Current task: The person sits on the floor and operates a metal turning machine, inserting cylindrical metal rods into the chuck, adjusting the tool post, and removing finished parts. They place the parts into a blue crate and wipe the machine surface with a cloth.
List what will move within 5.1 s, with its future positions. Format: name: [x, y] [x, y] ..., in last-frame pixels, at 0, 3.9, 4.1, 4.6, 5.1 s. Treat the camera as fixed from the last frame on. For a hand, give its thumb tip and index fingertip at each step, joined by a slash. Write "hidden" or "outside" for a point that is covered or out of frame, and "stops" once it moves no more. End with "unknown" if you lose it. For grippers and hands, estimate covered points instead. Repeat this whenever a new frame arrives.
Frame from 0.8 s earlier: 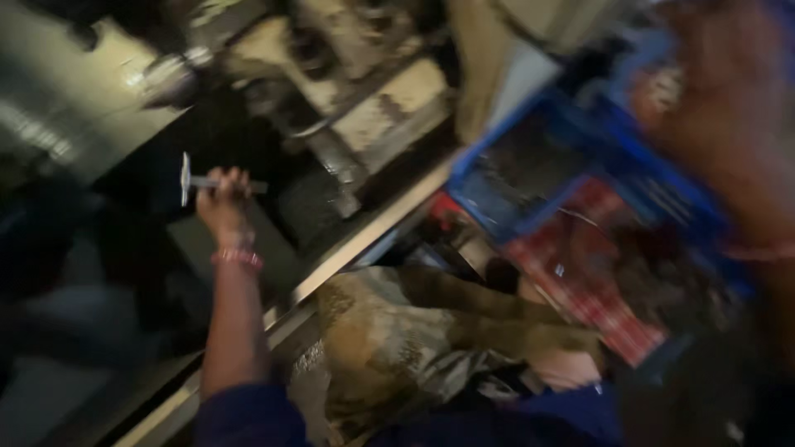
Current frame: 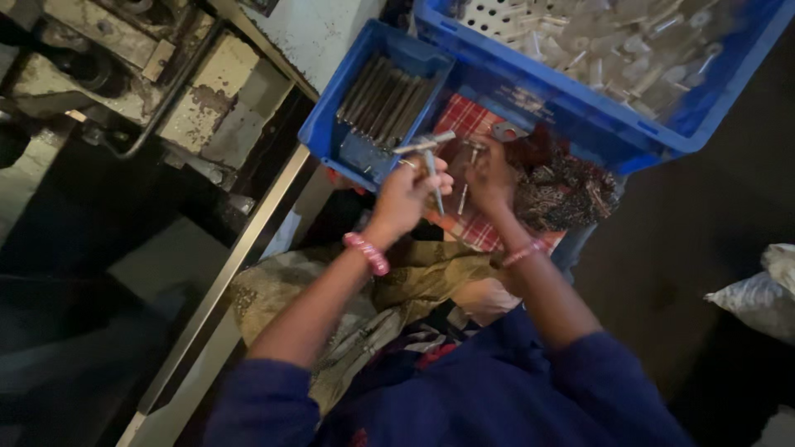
shiny machined metal rod: [467, 183] [452, 168] stops
left hand: [438, 175]/[441, 168] outside outside outside outside

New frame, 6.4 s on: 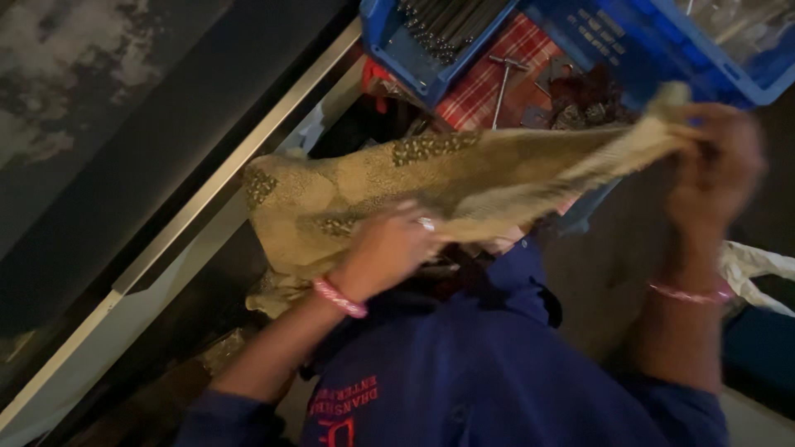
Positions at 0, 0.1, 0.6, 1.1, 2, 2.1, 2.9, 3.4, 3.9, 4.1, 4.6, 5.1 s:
shiny machined metal rod: [501, 94] [501, 94] [501, 94] [501, 94] [501, 94] [501, 94] [501, 94] [492, 97] [516, 99] [486, 60] [475, 73] [437, 118]
olive patterned cloth: [429, 192] [432, 201] [413, 237] [425, 240] [415, 233] stops
left hand: [443, 245]/[436, 233] [469, 263]/[465, 246] [445, 205]/[451, 195] [404, 133]/[411, 127] [402, 115]/[403, 109] [401, 118]/[401, 113] [413, 151]/[406, 144] [403, 136]/[403, 129] [409, 133]/[408, 125] [408, 134]/[408, 122] [409, 104]/[409, 98] [422, 130]/[422, 99]
right hand: [686, 137]/[685, 138] [728, 175]/[727, 167] [589, 289]/[576, 282] [691, 269]/[685, 257] [592, 280]/[584, 267] [584, 253]/[577, 239] [453, 176]/[465, 156] [485, 85]/[500, 62] [527, 74]/[543, 36] [514, 60]/[526, 65] [486, 90]/[492, 90] [454, 129]/[458, 125]

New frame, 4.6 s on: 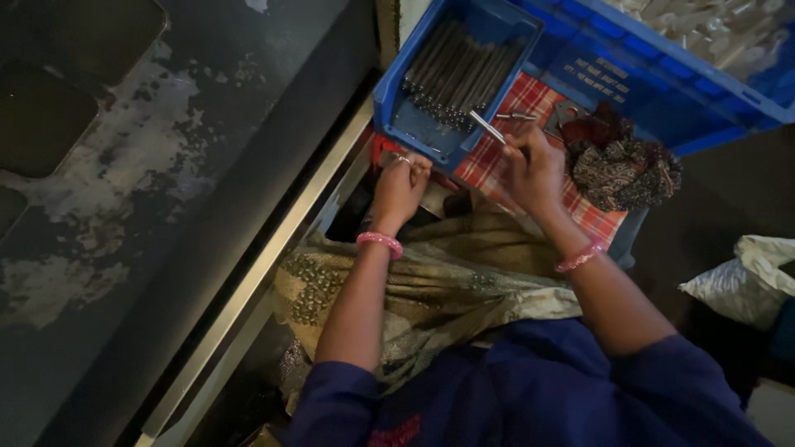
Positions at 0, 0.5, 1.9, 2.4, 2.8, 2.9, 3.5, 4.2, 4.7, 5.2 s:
shiny machined metal rod: [496, 134] [470, 183] outside outside hidden hidden hidden hidden hidden hidden
left hand: [429, 171]/[427, 166] [454, 197]/[448, 167] [414, 215]/[409, 200] [416, 226]/[408, 205] [415, 224]/[405, 208] [416, 224]/[405, 207] [417, 223]/[408, 204] [425, 214]/[417, 199] stops
right hand: [508, 147]/[515, 147] [486, 191]/[491, 188] outside outside unknown

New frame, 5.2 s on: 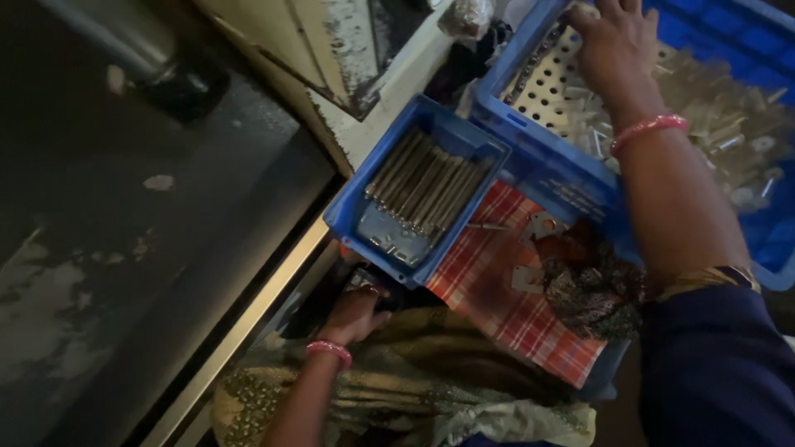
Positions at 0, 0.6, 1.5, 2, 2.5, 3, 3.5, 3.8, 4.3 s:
dark metal rod: hidden hidden hidden hidden hidden [396, 311] [405, 320] [401, 325] [550, 275]
left hand: [388, 316]/[384, 294] [390, 314]/[386, 292] [400, 284]/[395, 263] [385, 275]/[378, 252] [393, 292]/[382, 259] [385, 341]/[354, 319] [392, 348]/[358, 331] [388, 352]/[351, 338] [336, 329]/[307, 315]
right hand: [595, 42]/[569, 24] [604, 48]/[569, 36] [422, 187]/[404, 174] unknown

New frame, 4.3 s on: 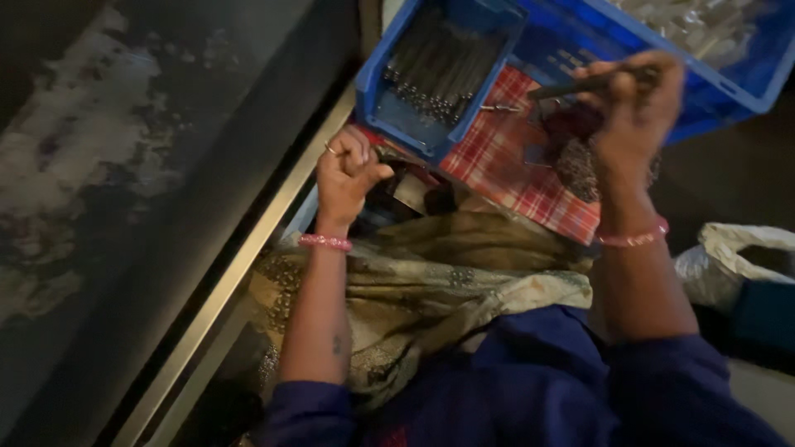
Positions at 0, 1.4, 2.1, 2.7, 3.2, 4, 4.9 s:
dark metal rod: [590, 83] [524, 68] [518, 69] [515, 74] hidden hidden [504, 137]
left hand: [391, 171]/[358, 166] [412, 162]/[399, 135] [412, 162]/[413, 124] [401, 157]/[408, 136] [394, 151]/[403, 141] stops
right hand: [611, 68]/[621, 61] [518, 70]/[524, 59] [517, 70]/[525, 57] [518, 73]/[525, 64] [535, 78]/[532, 71] unknown

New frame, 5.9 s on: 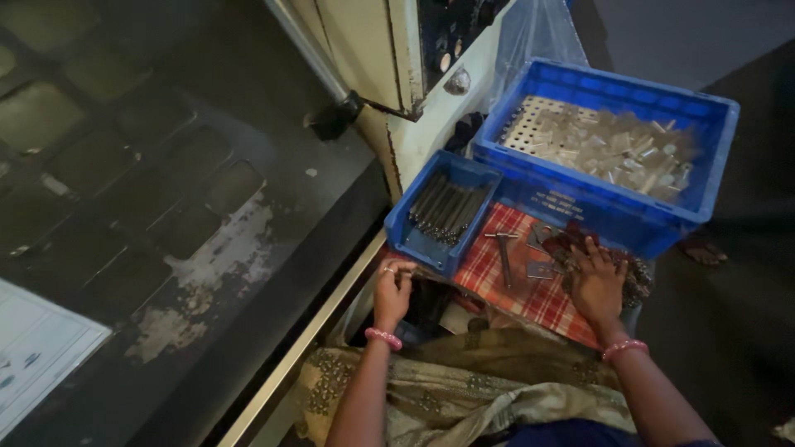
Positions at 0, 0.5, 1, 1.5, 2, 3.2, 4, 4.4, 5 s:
left hand: [407, 271]/[412, 265] [406, 268]/[406, 260] [406, 275]/[411, 269] [406, 280]/[412, 275] [419, 285]/[424, 278] [428, 291]/[432, 282] stops
right hand: [568, 264]/[572, 240] [564, 266]/[570, 240] [564, 275]/[570, 248] [564, 274]/[572, 254] [567, 276]/[575, 256] [570, 283]/[575, 264] stops

